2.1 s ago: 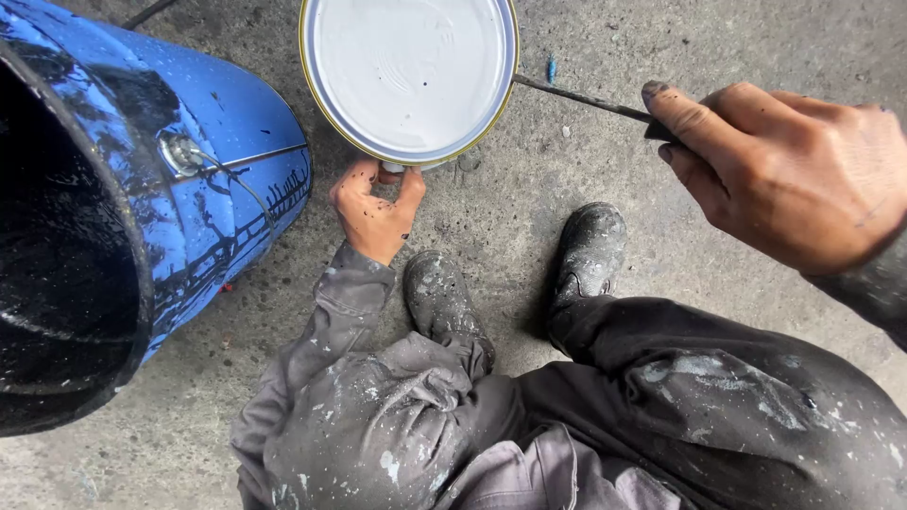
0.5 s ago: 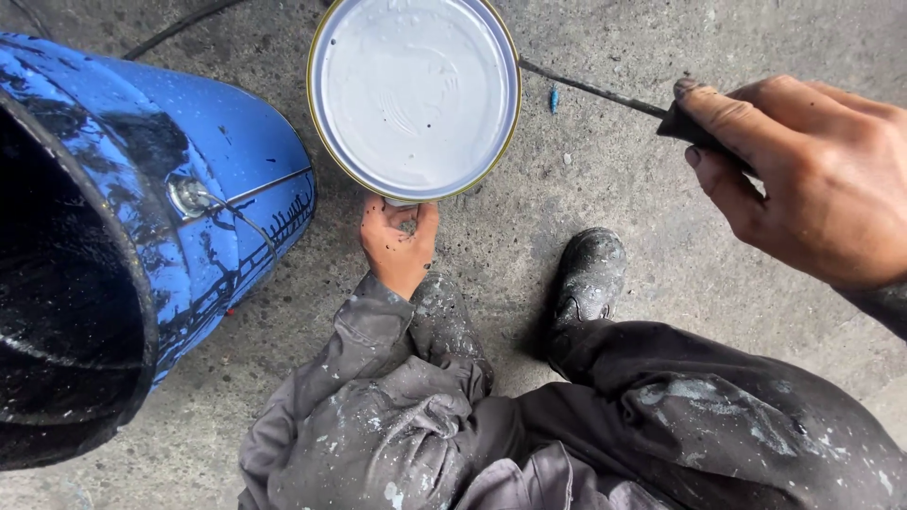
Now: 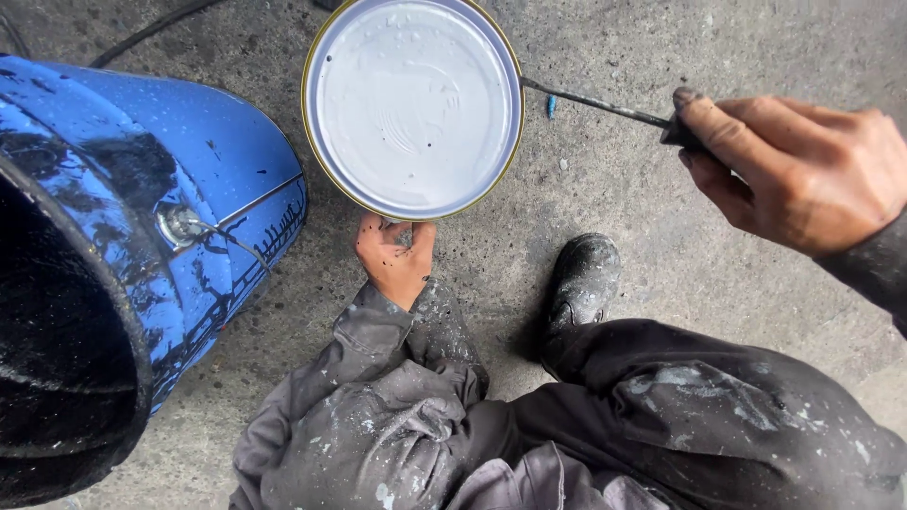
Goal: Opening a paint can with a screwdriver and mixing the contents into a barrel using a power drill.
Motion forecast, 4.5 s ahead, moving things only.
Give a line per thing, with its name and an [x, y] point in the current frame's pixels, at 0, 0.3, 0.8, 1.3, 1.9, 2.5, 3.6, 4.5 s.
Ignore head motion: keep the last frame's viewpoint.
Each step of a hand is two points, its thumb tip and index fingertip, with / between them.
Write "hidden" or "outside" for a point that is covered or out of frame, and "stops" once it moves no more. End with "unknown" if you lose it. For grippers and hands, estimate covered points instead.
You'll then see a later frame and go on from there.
paint can with white lid: [412, 108] [410, 106] [409, 109] [468, 113] [494, 131] [489, 134] [474, 144] [491, 139]
black-handled screwdriver: [655, 122] [632, 109] [666, 191] [581, 257] [663, 255] [605, 244] [602, 226] [599, 267]
left hand: [427, 217]/[410, 195] [429, 213]/[411, 192] [422, 208]/[406, 198] [488, 222]/[483, 221] [541, 219]/[540, 207] [533, 220]/[533, 220] [532, 212]/[540, 204] [534, 215]/[538, 214]
right hand: [696, 156]/[686, 103] [672, 136]/[665, 89] [715, 250]/[713, 180] [631, 302]/[607, 237] [701, 302]/[686, 235] [629, 257]/[629, 222] [617, 247]/[625, 212] [627, 306]/[623, 252]

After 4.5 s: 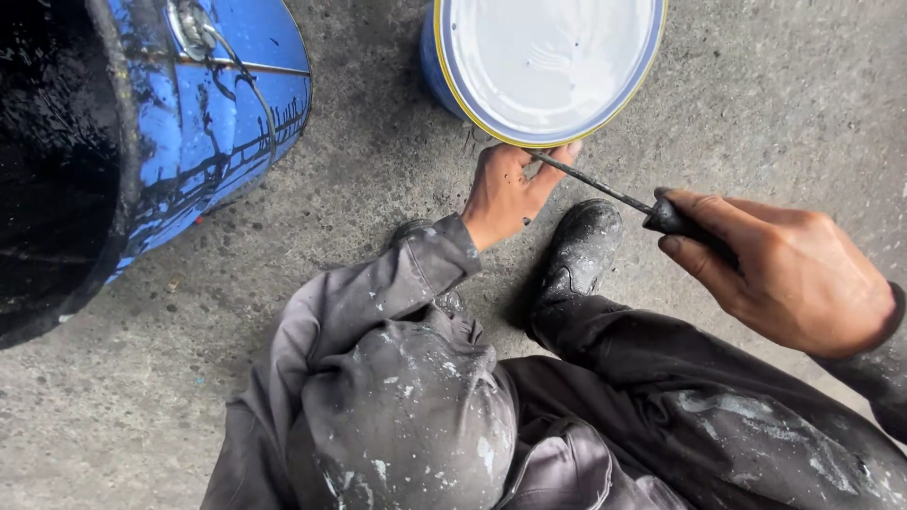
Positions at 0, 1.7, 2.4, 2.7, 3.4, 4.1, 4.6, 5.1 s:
paint can with white lid: [544, 61] [572, 76] [553, 59] [563, 51] [573, 72] [587, 93] stops
black-handled screwdriver: [641, 208] [627, 203] [739, 236] [692, 234] [699, 264] [705, 247] [701, 250] [677, 257]
left hand: [576, 151]/[573, 156] outside outside outside [471, 8]/outside [479, 62]/[498, 18] [482, 63]/[500, 24] [490, 69]/[501, 43]
right hand: [666, 250]/[668, 195] [626, 242]/[645, 229] [746, 270]/[786, 278] [690, 265]/[720, 271] [719, 307]/[733, 255] [733, 295]/[741, 244] [727, 296]/[734, 252] [708, 297]/[706, 251]

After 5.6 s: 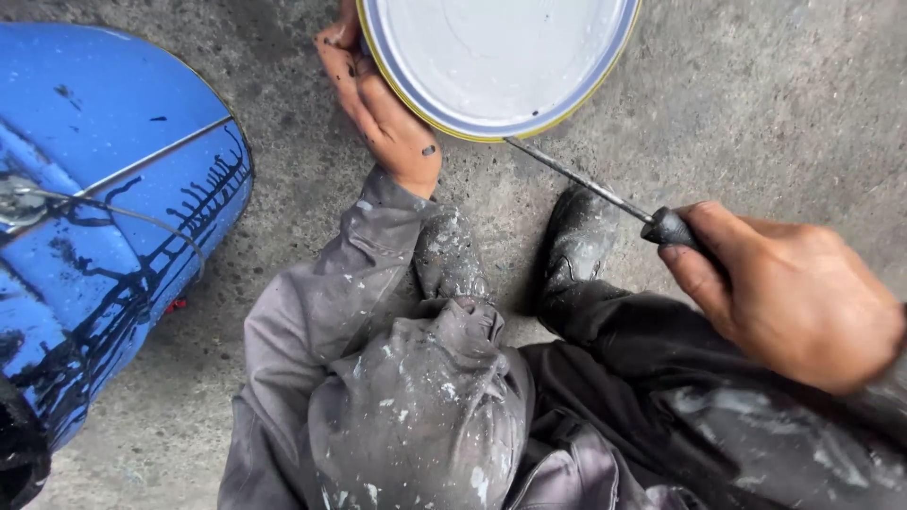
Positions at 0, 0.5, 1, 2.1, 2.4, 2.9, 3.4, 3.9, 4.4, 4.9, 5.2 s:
paint can with white lid: [496, 58] [482, 66] [486, 58] [537, 71] [500, 86] [458, 61] [463, 43] [464, 41] [462, 55] [472, 51] [481, 55]
black-handled screwdriver: [638, 214] [601, 200] [687, 204] [691, 188] [622, 193] [600, 199] [706, 209] [715, 169] [692, 164] [704, 222] [681, 215]
left hand: [363, 73]/[371, 31] [363, 67]/[368, 28] [362, 74]/[361, 11] [382, 75]/[384, 38] [371, 80]/[371, 49] [346, 82]/[361, 52] outside outside [304, 6]/outside [421, 117]/[383, 81] [428, 116]/[379, 81]
right hand: [665, 257]/[689, 236] [628, 238]/[649, 230] [721, 252]/[763, 242] [707, 228]/[714, 239] [639, 232]/[661, 214] [614, 229]/[640, 215] [740, 267]/[757, 198] [741, 222]/[761, 149] [701, 219]/[728, 160] [737, 283]/[747, 203] [726, 271]/[724, 192]

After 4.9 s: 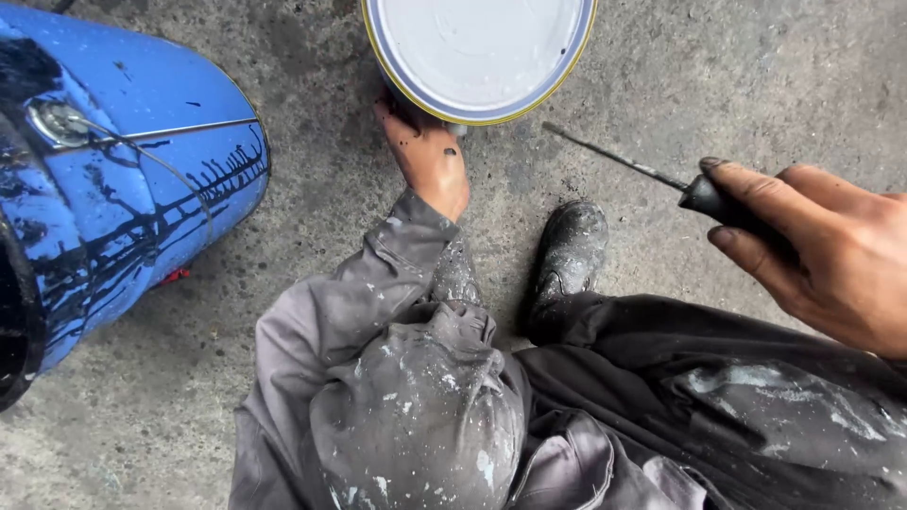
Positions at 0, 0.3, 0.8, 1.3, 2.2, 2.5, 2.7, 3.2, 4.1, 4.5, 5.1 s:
paint can with white lid: [478, 52] [485, 55] [499, 62] [500, 72] [490, 57] [501, 56] [507, 58] [480, 77] [528, 65] [533, 67] [539, 65]
black-handled screwdriver: [675, 184] [653, 176] [638, 188] [509, 164] [624, 178] [638, 181] [673, 182] [590, 179] [713, 210] [704, 209] [688, 219]
left hand: [431, 106]/[401, 77] [438, 105]/[397, 75] [445, 110]/[409, 80] [443, 121]/[396, 77] [448, 105]/[402, 68] [449, 109]/[408, 73] [455, 113]/[414, 78] [444, 117]/[397, 77] [550, 127]/[527, 107] [546, 141]/[549, 127] [533, 138]/[550, 135]
right hand: [707, 240]/[711, 164] [695, 225]/[689, 153] [675, 232]/[663, 163] [547, 203]/[542, 154] [670, 211]/[670, 169] [668, 211]/[682, 183] [691, 210]/[719, 194] [604, 212]/[626, 197] [741, 261]/[772, 254] [733, 256]/[762, 242] [721, 260]/[750, 254]

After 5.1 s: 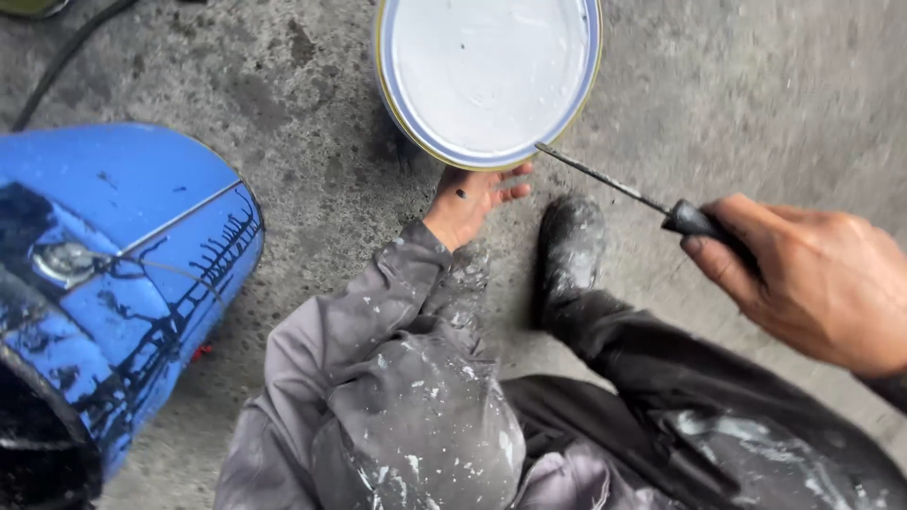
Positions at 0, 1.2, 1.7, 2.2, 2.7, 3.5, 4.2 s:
paint can with white lid: [489, 71] [484, 86] [480, 85] [474, 95] [467, 88] [475, 95] [454, 61]
black-handled screwdriver: [658, 208] [638, 228] [635, 226] [574, 209] [611, 223] [530, 213] [649, 182]
left hand: [497, 144]/[515, 136] [499, 150]/[513, 137] [499, 153]/[509, 134] [514, 159]/[526, 138] [506, 142]/[513, 123] [514, 142]/[524, 124] [495, 140]/[504, 119]
right hand: [694, 246]/[721, 232] [667, 275]/[699, 273] [654, 266]/[690, 269] [586, 238]/[606, 223] [635, 259]/[670, 253] [550, 235]/[567, 223] [680, 213]/[715, 217]

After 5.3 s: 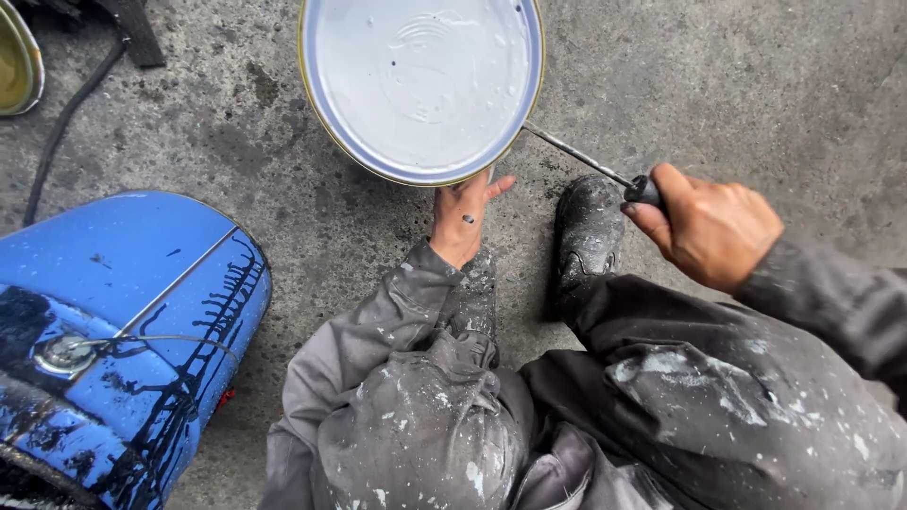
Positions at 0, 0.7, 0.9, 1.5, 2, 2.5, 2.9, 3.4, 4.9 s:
paint can with white lid: [421, 78] [402, 70] [403, 65] [409, 68] [408, 88] [441, 78] [447, 63] [505, 134] [481, 161]
black-handled screwdriver: [615, 177] [641, 144] [684, 139] [654, 125] [622, 150] [665, 179] [614, 226] [626, 263] [633, 306]
left hand: [483, 162]/[483, 132] [467, 156]/[468, 131] [469, 157]/[472, 132] [474, 169]/[472, 141] [479, 182]/[470, 149] [385, 193]/[376, 182] [301, 31]/outside [412, 202]/[395, 164] [392, 206]/[410, 196]
right hand: [637, 212]/[669, 196] [670, 180]/[716, 167] [712, 181]/[770, 166] [678, 160]/[718, 152] [643, 180]/[648, 178] [685, 237]/[686, 183] [657, 269]/[633, 204] [669, 312]/[647, 238] [671, 346]/[652, 280]

